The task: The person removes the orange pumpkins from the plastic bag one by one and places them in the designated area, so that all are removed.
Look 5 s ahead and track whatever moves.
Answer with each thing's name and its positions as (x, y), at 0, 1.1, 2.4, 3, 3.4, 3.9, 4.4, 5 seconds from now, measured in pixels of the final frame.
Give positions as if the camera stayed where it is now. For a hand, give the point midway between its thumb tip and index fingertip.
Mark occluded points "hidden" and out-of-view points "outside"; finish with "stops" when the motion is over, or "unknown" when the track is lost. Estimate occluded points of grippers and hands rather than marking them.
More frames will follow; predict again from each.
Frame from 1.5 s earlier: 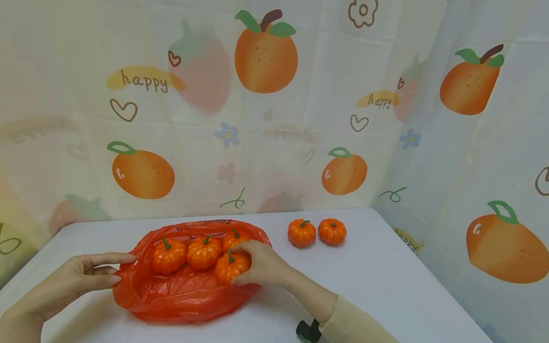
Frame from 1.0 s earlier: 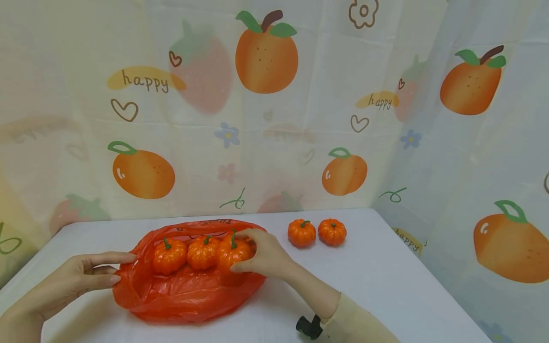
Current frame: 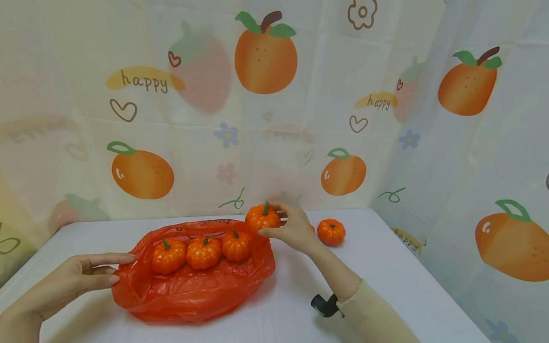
small orange pumpkin: (262, 220) (300, 210) (344, 209) (355, 214) (359, 221) (357, 225) stops
right hand: (258, 217) (295, 206) (340, 204) (350, 210) (355, 216) (353, 221) (353, 223) (355, 225)

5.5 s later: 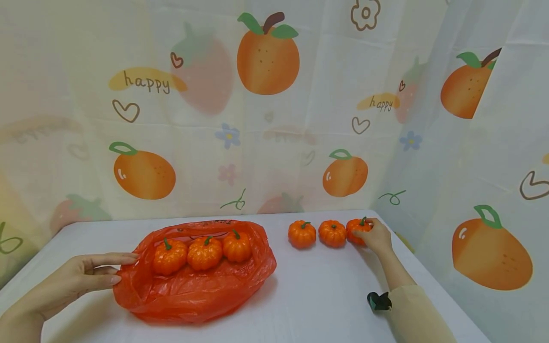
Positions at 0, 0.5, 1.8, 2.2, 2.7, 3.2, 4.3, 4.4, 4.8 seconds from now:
right hand: (355, 226) (361, 211) (311, 192) (282, 185) (229, 184) (184, 196) (157, 241) (158, 241) (158, 246)

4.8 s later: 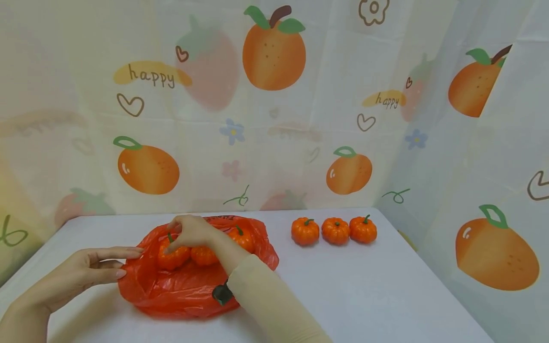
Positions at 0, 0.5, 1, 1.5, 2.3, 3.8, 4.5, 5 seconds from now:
small orange pumpkin: (173, 252) (174, 251) (173, 252) (172, 252) (175, 247) (212, 201) (249, 193) (269, 200)
right hand: (162, 241) (163, 243) (164, 247) (162, 247) (170, 243) (207, 196) (244, 189) (265, 197)

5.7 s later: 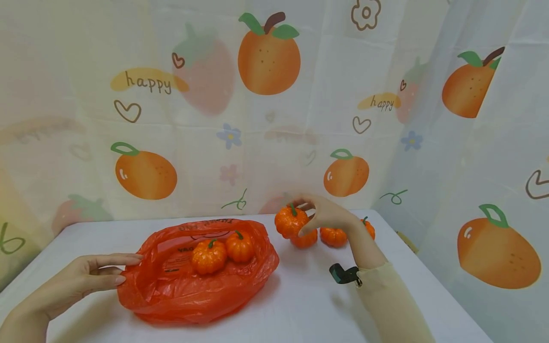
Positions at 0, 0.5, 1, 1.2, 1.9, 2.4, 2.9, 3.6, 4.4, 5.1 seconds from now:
small orange pumpkin: (292, 222) (302, 238) (308, 249) (310, 251) (311, 261) stops
right hand: (288, 219) (298, 235) (304, 247) (306, 250) (308, 259) (306, 259) (305, 254) (295, 226) (267, 204) (239, 196)

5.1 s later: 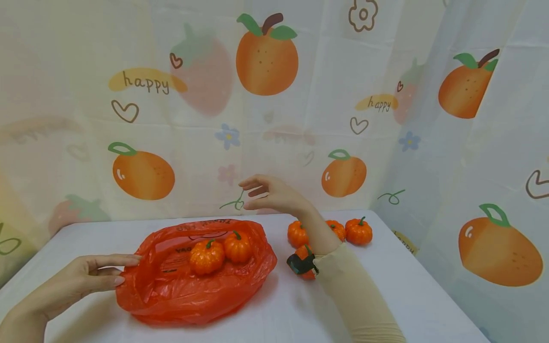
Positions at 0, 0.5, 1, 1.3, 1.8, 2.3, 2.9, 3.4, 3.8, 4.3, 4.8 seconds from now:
small orange pumpkin: (207, 257) (207, 257) (207, 257) (207, 257) (207, 257) (207, 257) (206, 257) (206, 259) (204, 259) (204, 248) (216, 236)
right hand: (237, 196) (213, 203) (197, 214) (194, 223) (193, 232) (191, 245) (196, 252) (197, 256) (194, 257) (193, 248) (205, 233)

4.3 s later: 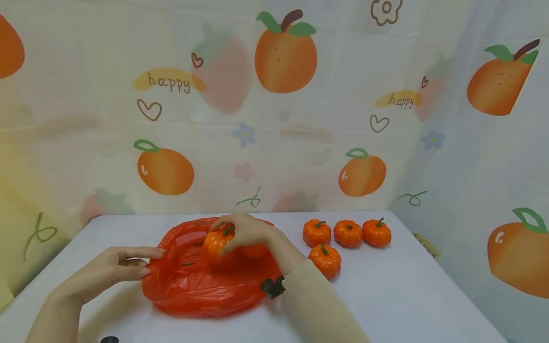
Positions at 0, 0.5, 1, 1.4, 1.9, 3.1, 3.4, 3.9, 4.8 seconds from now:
small orange pumpkin: (220, 243) (232, 232) (251, 225) (276, 221) (307, 224) (350, 241) (355, 247) (357, 255) (358, 261)
right hand: (211, 243) (222, 229) (242, 221) (266, 219) (298, 221) (341, 237) (345, 242) (348, 250) (349, 257)

